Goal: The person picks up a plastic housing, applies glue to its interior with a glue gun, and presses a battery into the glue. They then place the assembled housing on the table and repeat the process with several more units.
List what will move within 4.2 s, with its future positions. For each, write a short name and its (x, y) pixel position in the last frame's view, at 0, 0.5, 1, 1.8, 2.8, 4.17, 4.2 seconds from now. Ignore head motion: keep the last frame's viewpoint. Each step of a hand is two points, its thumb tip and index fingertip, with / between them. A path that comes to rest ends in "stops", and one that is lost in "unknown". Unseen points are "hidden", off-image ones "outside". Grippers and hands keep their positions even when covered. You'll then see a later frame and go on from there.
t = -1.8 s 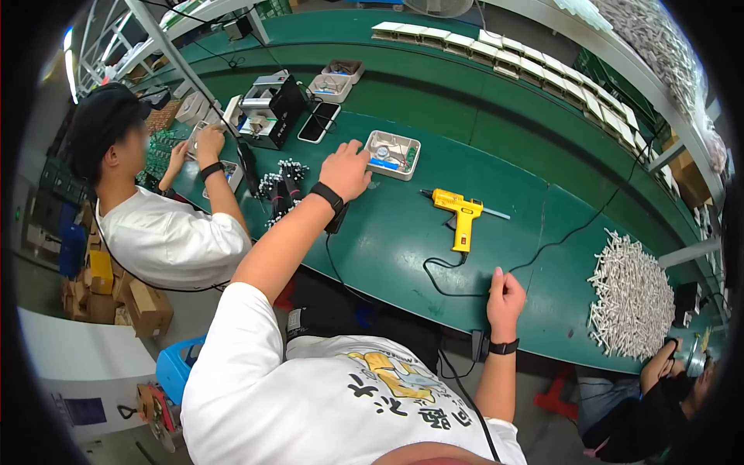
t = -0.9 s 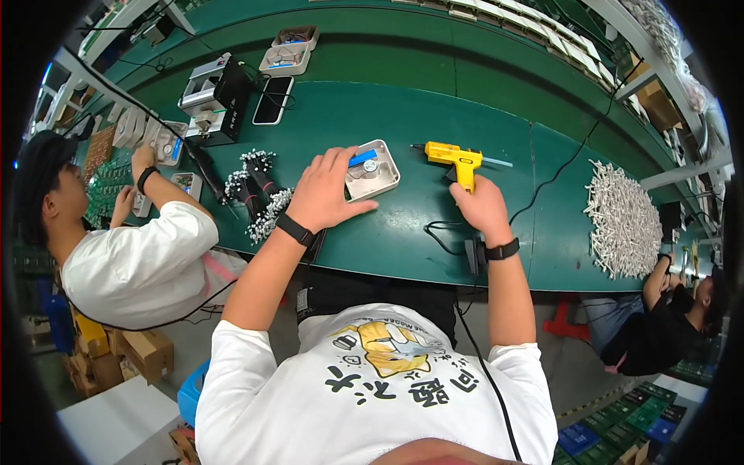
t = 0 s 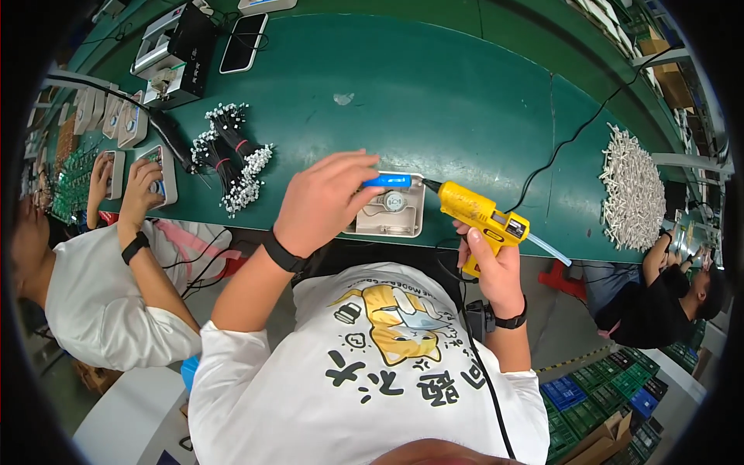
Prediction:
yellow glue gun: (479, 215) (418, 196) (458, 202) (470, 207) (465, 208) (524, 197) (525, 197)
white plastic housing: (386, 205) (386, 205) (386, 205) (386, 205) (387, 202) (421, 132) (428, 117)
blue cylindrical battery: (388, 180) (343, 153) (368, 164) (385, 178) (387, 178) outside outside
left hand: (377, 186)/(374, 176) (354, 176)/(343, 160) (361, 179)/(364, 161) (382, 191)/(378, 181) (375, 181)/(380, 171) (379, 125)/(388, 115) (391, 106)/(397, 98)
right hand: (471, 230)/(463, 217) (410, 215)/(411, 207) (448, 219)/(446, 219) (462, 224)/(459, 221) (456, 229)/(455, 224) (519, 208)/(505, 203) (521, 209)/(507, 203)

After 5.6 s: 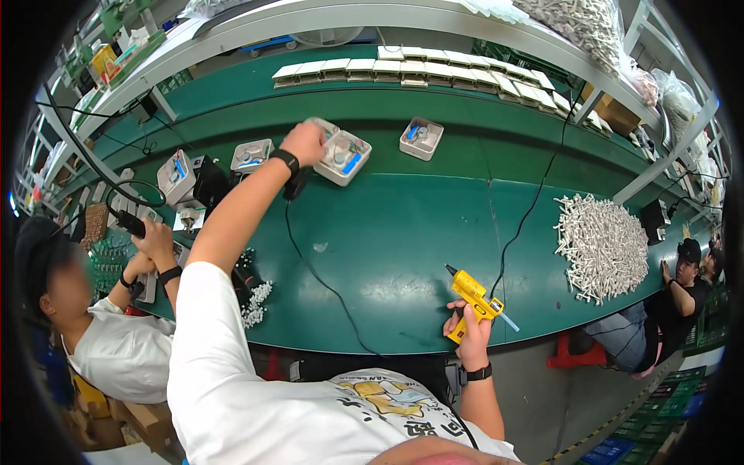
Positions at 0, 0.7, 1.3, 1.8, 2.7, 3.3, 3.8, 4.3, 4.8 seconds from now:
yellow glue gun: (474, 298) (475, 297) (476, 296) (477, 297) (453, 318) (445, 313) (405, 306) (429, 307) (440, 311)
white plastic housing: (343, 157) (358, 213) (318, 253) (365, 310) (362, 317) (366, 311) stops
white plastic housing: (320, 131) (308, 218) stops
blue cylindrical battery: (351, 164) (351, 164) (351, 164) (351, 164) (380, 306) (380, 304) (361, 282) (382, 294) (387, 297)
left hand: (319, 147)/(321, 144) (333, 200)/(331, 199) (309, 257)/(303, 251) (366, 336)/(358, 333) (364, 313)/(362, 303) (365, 311)/(364, 301) (356, 296)/(351, 284) (370, 302)/(368, 290) (377, 303)/(371, 296)

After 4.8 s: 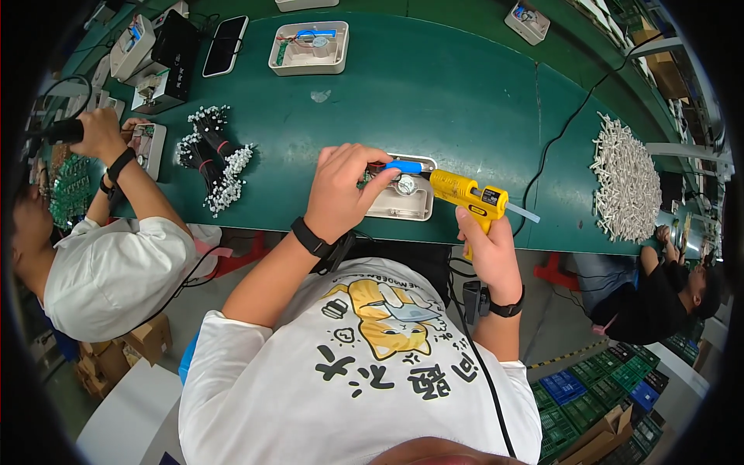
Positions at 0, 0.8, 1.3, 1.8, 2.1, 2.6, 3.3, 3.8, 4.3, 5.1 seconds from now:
yellow glue gun: (467, 195) (476, 192) (469, 188) (468, 196) (472, 197) (437, 189) (465, 187) (494, 195) (523, 193) (523, 192)
white plastic housing: (398, 187) (398, 187) (398, 189) (398, 188) (397, 189) (392, 188) (391, 189) (397, 190) (442, 141) (535, 19)
white plastic housing: (307, 3) (307, 3) (307, 3) (307, 3) (307, 3) (307, 3) (307, 3) (307, 3) (307, 3) outside
left hand: (392, 173)/(386, 163) (387, 173)/(381, 167) (384, 165)/(381, 159) (384, 163)/(388, 154) (381, 165)/(386, 154) (367, 176)/(388, 149) (374, 161)/(387, 149) (378, 164)/(387, 154) (390, 119)/(392, 117) (389, 7)/outside
right hand: (459, 212)/(457, 215) (467, 206)/(457, 206) (460, 201)/(456, 209) (460, 212)/(457, 216) (459, 214)/(456, 217) (426, 203)/(426, 208) (453, 201)/(443, 198) (489, 206)/(475, 204) (519, 202)/(507, 196) unknown

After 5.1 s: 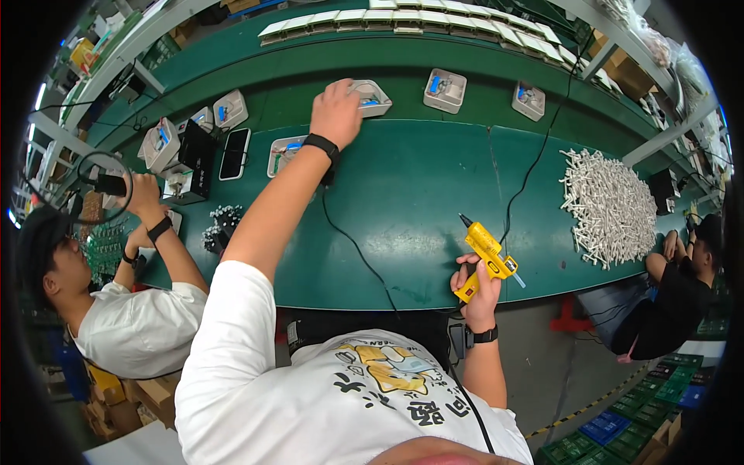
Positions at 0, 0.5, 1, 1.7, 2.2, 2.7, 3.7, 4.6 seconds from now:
yellow glue gun: (490, 252) (490, 252) (489, 252) (395, 253) (415, 253) (429, 255) (431, 258) (399, 257)
white plastic housing: (367, 99) (344, 232) (357, 252) (370, 261) (370, 261) (370, 261) (367, 259) (356, 260)
blue cylindrical battery: hidden (360, 236) (353, 238) (339, 230) (350, 237) (353, 241) (358, 241) (374, 107)
left hand: (357, 113)/(355, 102) (358, 270)/(351, 263) (351, 243)/(347, 238) (346, 243)/(342, 231) (351, 245)/(350, 233) (361, 249)/(352, 242) (358, 242)/(359, 233) (346, 257)/(364, 230)

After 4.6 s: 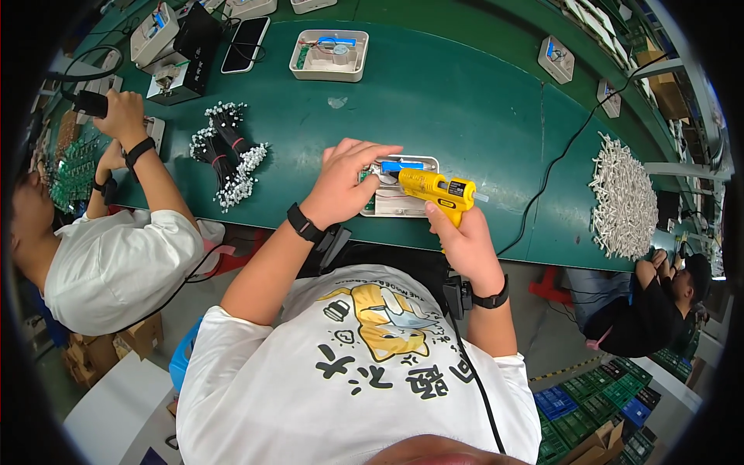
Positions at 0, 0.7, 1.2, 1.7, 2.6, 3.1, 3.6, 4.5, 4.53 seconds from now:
yellow glue gun: (437, 189) (506, 199) (509, 203) (511, 207) (456, 218) (417, 201) (463, 206) stops
white plastic housing: (329, 56) (329, 56) (329, 56) (390, 190) (392, 207) stops
white plastic housing: (400, 187) (425, 143) (510, 31) stops
blue cylindrical battery: (336, 41) (336, 41) (336, 41) (336, 41) (388, 170) (373, 163) (392, 182) stops
left hand: (371, 179)/(398, 151) (378, 139)/(390, 118) (323, 86)/(319, 65) (372, 207)/(362, 201) (378, 189)/(363, 188) (365, 182)/(351, 185) (378, 189)/(370, 177) (385, 190)/(383, 180) (385, 190)/(383, 179)
right hand: (428, 206)/(427, 210) (498, 207)/(487, 204) (502, 212)/(491, 206) (501, 213)/(491, 207) (453, 234)/(443, 224) (414, 221)/(413, 217) (454, 222)/(452, 221) stops

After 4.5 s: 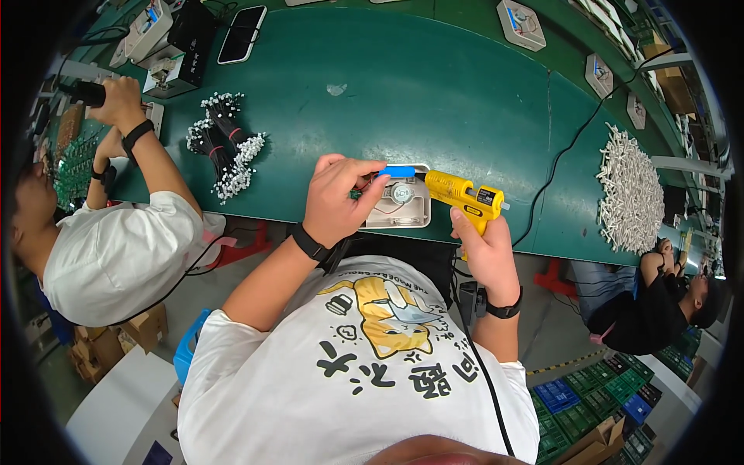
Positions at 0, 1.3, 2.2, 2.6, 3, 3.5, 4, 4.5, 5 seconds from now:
yellow glue gun: (464, 195) (468, 198) (426, 197) (428, 196) (423, 190) (529, 205) stops
white plastic housing: (393, 196) (391, 196) (391, 198) (390, 197) (389, 197) (453, 120) (565, 33) stops
white plastic housing: outside outside outside outside outside outside outside outside (402, 11)
blue cylindrical battery: (396, 171) (397, 174) (560, 27) stops
left hand: (385, 179)/(383, 168) (380, 172)/(382, 166) (364, 187)/(381, 164) (362, 187)/(380, 164) (358, 186)/(378, 162) (408, 108)/(418, 95) outside outside outside
right hand: (454, 212)/(451, 214) (459, 214)/(456, 213) (419, 216)/(420, 216) (421, 215)/(419, 212) (419, 208)/(418, 206) (522, 212)/(511, 207) (515, 211)/(506, 204) stops

